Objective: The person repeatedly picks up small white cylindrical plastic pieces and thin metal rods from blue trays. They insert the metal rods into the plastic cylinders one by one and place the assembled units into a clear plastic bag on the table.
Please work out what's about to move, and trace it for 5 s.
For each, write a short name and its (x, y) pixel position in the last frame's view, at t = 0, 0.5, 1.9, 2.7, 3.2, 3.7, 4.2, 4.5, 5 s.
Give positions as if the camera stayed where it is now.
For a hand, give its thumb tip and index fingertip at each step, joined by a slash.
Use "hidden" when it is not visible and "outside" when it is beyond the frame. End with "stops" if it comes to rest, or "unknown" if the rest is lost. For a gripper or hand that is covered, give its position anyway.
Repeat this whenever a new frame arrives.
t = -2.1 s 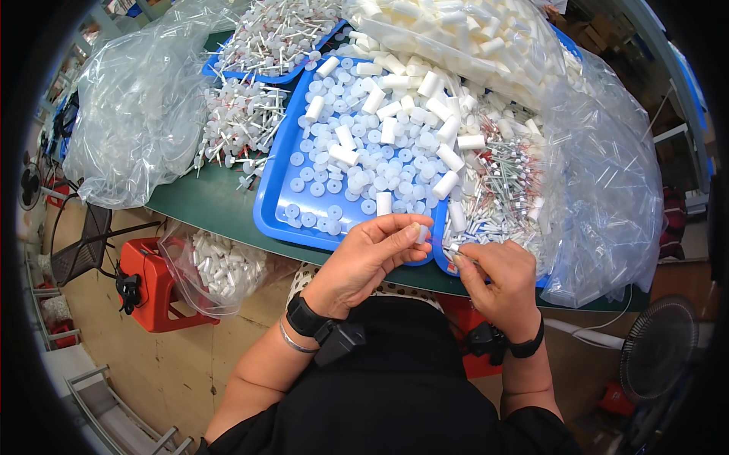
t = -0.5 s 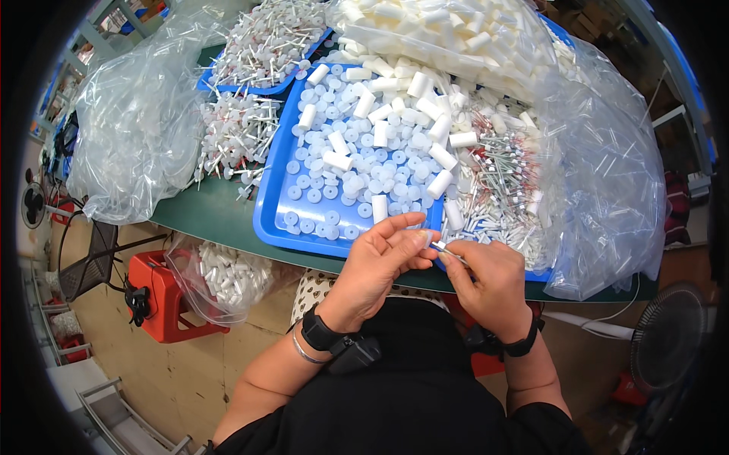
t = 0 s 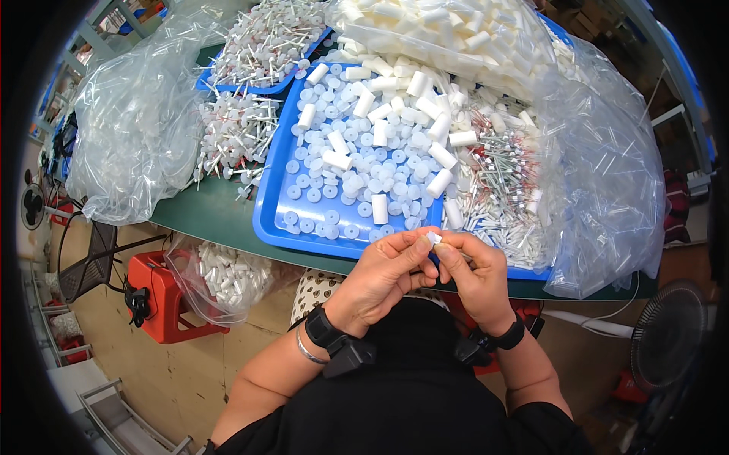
translucent plastic disc: (429, 238) (395, 218) (417, 218) (429, 234) hidden hidden hidden hidden hidden
thin metal rod with white head and red wire: (436, 240) (417, 233) (440, 231) (439, 238) hidden hidden hidden hidden hidden
thin metal rod with white head and red wire: hidden hidden hidden hidden hidden hidden (530, 217) (522, 222) (464, 235)
left hand: (423, 241)/(440, 238) (384, 213)/(391, 199) (407, 212)/(424, 204) (423, 236)/(435, 219) (370, 199)/(378, 184) (322, 181)/(321, 160) (369, 217)/(370, 206) (365, 207)/(365, 191) (397, 230)/(415, 227)
right hand: (441, 249)/(433, 246) (498, 239)/(497, 231) (470, 246)/(471, 237) (453, 247)/(454, 241) (450, 244)/(451, 215) (508, 233)/(509, 230) (523, 225)/(521, 219) (516, 225)/(513, 216) (460, 242)/(456, 230)

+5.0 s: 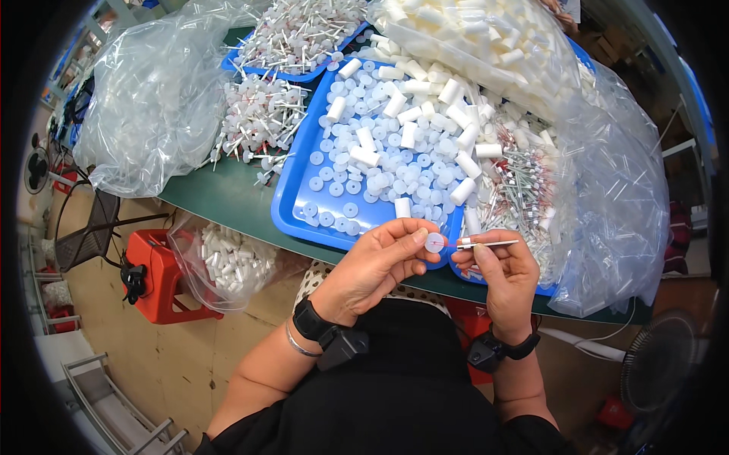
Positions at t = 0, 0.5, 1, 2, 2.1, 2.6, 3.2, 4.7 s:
thin metal rod with white head and red wire: (484, 243) (487, 247) (490, 248) (454, 255) (455, 256) (448, 255) (449, 244) hidden
left hand: (420, 232)/(436, 231) (419, 233)/(432, 231) (421, 235)/(435, 232) (432, 247)/(445, 238) (434, 249)/(447, 242) (429, 238)/(443, 236) (419, 225)/(433, 221) (320, 156)/(326, 149)
right hand: (480, 250)/(477, 238) (478, 253)/(479, 242) (480, 254)/(481, 243) (464, 264)/(466, 256) (460, 267)/(457, 260) (464, 264)/(460, 256) (499, 243)/(500, 240) (499, 245)/(500, 226)

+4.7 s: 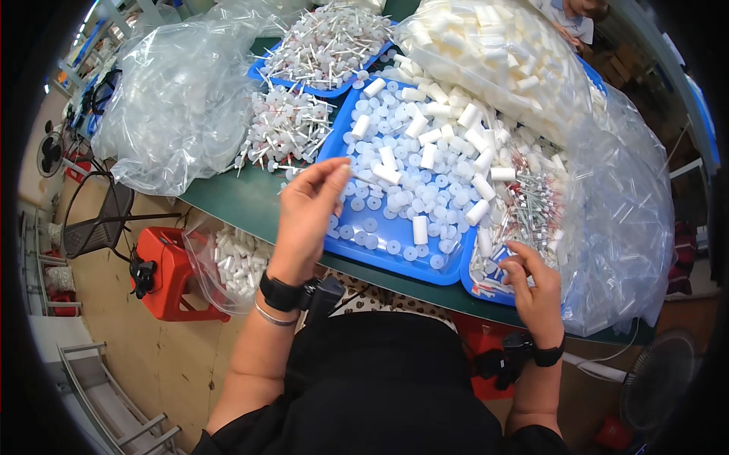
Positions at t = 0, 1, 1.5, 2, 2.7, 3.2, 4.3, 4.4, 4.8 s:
translucent plastic disc: hidden hidden hidden (444, 262) (449, 259) (453, 268) (461, 276) (451, 262) (450, 261)
left hand: (347, 171)/(351, 165) (398, 242)/(398, 237) (412, 230)/(402, 229) (437, 256)/(448, 256) (436, 252)/(449, 250) (443, 262)/(457, 258) (453, 269)/(462, 268) (440, 254)/(454, 259) (442, 253)/(454, 253)
right hand: (509, 264)/(511, 246) (506, 237)/(512, 236) (527, 247)/(531, 247) (480, 287)/(486, 281) (488, 284)/(493, 274) (493, 282)/(499, 269) (466, 293)/(466, 290) (495, 274)/(495, 271) (518, 261)/(521, 266)

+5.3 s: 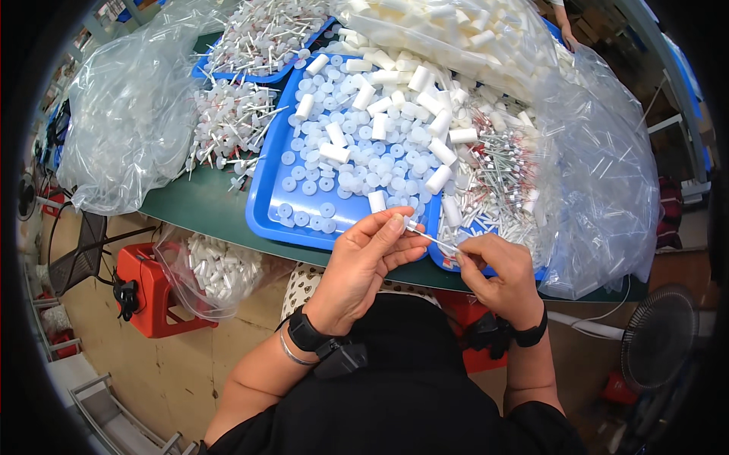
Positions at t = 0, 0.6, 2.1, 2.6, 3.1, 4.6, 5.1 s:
thin metal rod with white head and red wire: hidden hidden hidden (504, 215) (461, 249) (420, 245) (426, 245)
left hand: (393, 218)/(410, 211) (405, 230)/(419, 219) (370, 230)/(368, 225) (380, 233)/(374, 230) (398, 229)/(404, 220) (387, 221)/(400, 218) (391, 221)/(406, 217)
right hand: (466, 258)/(466, 252) (456, 251)/(459, 247) (498, 216)/(501, 214) (503, 222)/(506, 218) (466, 256)/(459, 253) (488, 237)/(487, 230) (514, 230)/(515, 232)

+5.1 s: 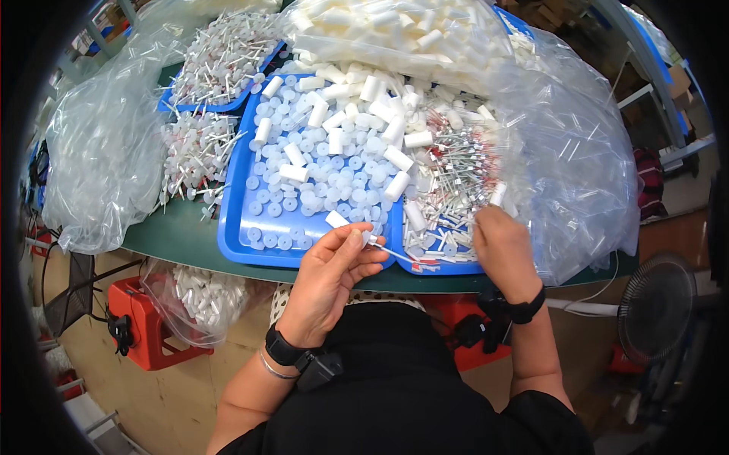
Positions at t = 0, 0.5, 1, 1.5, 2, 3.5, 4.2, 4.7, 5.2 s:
translucent plastic disc: (367, 237) (372, 232) (386, 241) hidden hidden hidden hidden hidden hidden
translucent plastic disc: hidden hidden hidden hidden hidden (388, 252) (392, 256) (389, 248) (359, 233)
thin metal rod with white head and red wire: hidden hidden hidden hidden hidden (442, 239) (428, 252) (399, 250) (380, 247)
left hand: (353, 233)/(370, 227) (360, 229)/(375, 220) (379, 241)/(392, 228) (266, 174)/(278, 164) (217, 168)/(215, 155) (372, 242)/(391, 240) (381, 251)/(393, 242) (380, 252)/(396, 242) (349, 233)/(367, 225)
right hand: (483, 226)/(485, 228) (439, 256)/(441, 250) (422, 257)/(426, 256) (444, 232)/(442, 223) (469, 213)/(467, 207) (448, 240)/(441, 230) (429, 258)/(425, 247) (419, 259)/(411, 246) (448, 240)/(449, 232)

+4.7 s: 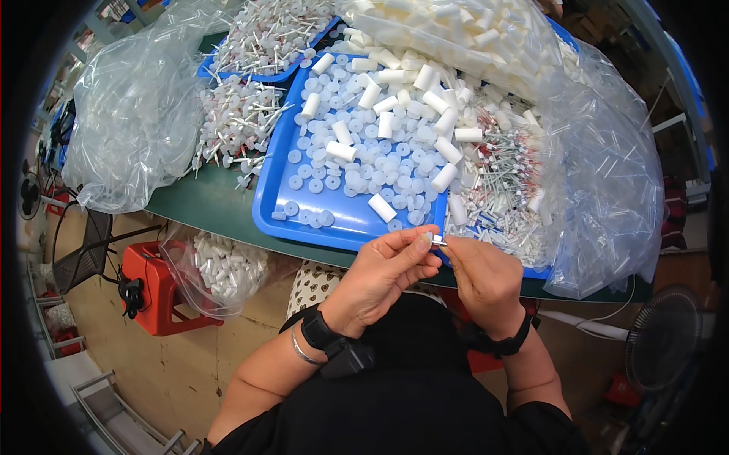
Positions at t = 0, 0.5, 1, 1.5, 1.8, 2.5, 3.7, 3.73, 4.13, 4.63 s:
translucent plastic disc: (429, 238) (402, 219) (410, 226) (415, 222) (411, 221) (422, 228) hidden hidden hidden hidden
thin metal rod with white head and red wire: (440, 241) (421, 236) (431, 241) (440, 230) (438, 230) (433, 236) hidden hidden hidden hidden
translucent plastic disc: hidden hidden hidden hidden hidden hidden hidden hidden (411, 240) (429, 249)
thin metal rod with white head and red wire: hidden hidden hidden hidden hidden hidden (497, 218) (493, 222) (446, 252) (439, 253)
left hand: (422, 240)/(436, 233) (393, 218)/(409, 213) (402, 220)/(416, 218) (404, 216)/(421, 210) (401, 215)/(417, 209) (414, 231)/(423, 217) (340, 216)/(335, 201) (350, 218)/(346, 203) (396, 228)/(420, 225) (418, 248)/(432, 237)
right hand: (457, 253)/(453, 239) (487, 238)/(488, 230) (494, 239)/(493, 241) (477, 243)/(472, 231) (473, 243)/(470, 233) (446, 250)/(437, 234) (497, 225)/(500, 211) (493, 229)/(496, 216) (458, 256)/(461, 249) (453, 259)/(455, 253)

